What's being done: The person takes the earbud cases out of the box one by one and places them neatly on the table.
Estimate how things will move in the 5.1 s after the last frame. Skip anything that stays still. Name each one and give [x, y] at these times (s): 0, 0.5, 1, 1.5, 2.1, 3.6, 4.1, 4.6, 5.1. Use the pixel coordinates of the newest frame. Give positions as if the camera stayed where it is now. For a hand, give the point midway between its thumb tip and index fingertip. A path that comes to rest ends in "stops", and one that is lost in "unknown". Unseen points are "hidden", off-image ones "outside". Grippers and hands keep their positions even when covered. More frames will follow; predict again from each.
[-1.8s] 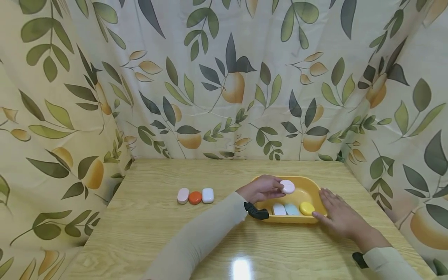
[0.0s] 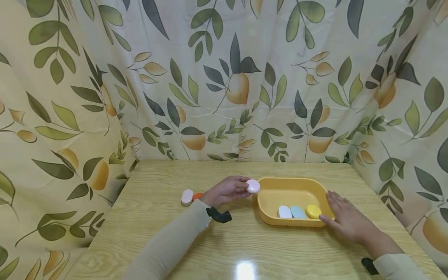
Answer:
round pale pink earbud case: [253, 186] [244, 186] [233, 188] [223, 184] [211, 184] [186, 189] [180, 191] [174, 194] [174, 196]
left hand: [259, 183] [250, 184] [239, 184] [228, 182] [216, 181] [191, 185] [185, 188] [179, 190] [179, 193]

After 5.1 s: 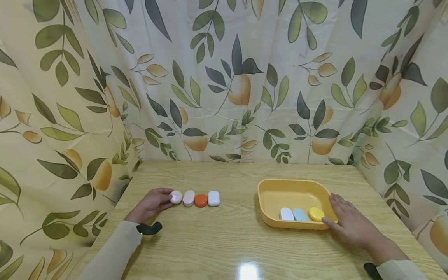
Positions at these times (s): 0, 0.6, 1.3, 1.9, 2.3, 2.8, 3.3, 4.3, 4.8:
left hand: [181, 193] [181, 195] [179, 193] [189, 185] [202, 182] [219, 183] [234, 185] [264, 192] [275, 191]

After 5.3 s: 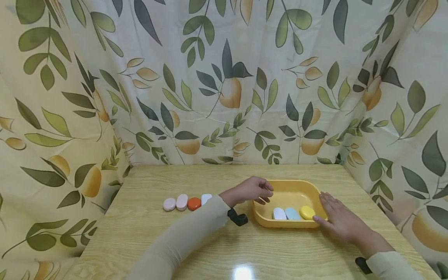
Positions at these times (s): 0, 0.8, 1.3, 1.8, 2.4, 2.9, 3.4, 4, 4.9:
white oval earbud case: [279, 214] [279, 214] [279, 214] [283, 214] [287, 213] [289, 213] [287, 209] [282, 201] [272, 194]
left hand: [281, 193] [294, 205] [290, 207] [287, 213] [295, 212] [296, 213] [296, 206] [291, 196] [280, 189]

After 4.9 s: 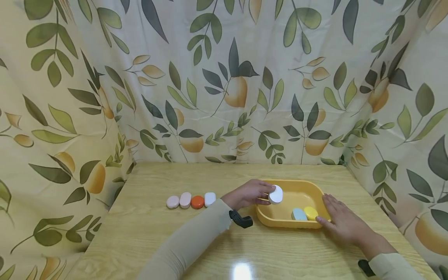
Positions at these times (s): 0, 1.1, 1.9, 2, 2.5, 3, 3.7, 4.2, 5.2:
white oval earbud case: [276, 194] [248, 198] [231, 215] [228, 217] [218, 218] [216, 221] [216, 220] [215, 220] [218, 222]
left hand: [284, 190] [256, 192] [237, 207] [235, 209] [224, 211] [222, 213] [221, 214] [218, 214] [216, 202]

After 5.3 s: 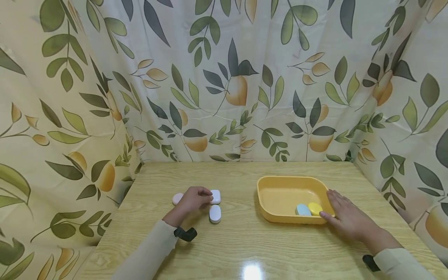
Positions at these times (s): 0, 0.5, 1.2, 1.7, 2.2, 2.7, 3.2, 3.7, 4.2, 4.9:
left hand: [221, 196] [235, 189] [253, 186] [269, 189] [280, 191] [289, 192] [294, 192] [300, 197] [305, 202] [308, 208]

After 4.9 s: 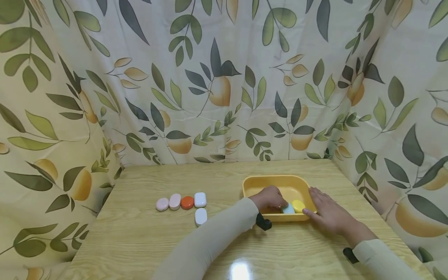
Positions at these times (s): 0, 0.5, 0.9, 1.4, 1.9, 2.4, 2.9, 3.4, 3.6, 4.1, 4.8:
light blue oval earbud case: [288, 209] [291, 209] [291, 208] [292, 207] [292, 207] [291, 206] [283, 202] [277, 199] [276, 199] [273, 197] [264, 197]
left hand: [292, 205] [295, 210] [298, 209] [299, 208] [299, 207] [299, 204] [291, 200] [285, 196] [283, 195] [279, 193] [270, 193]

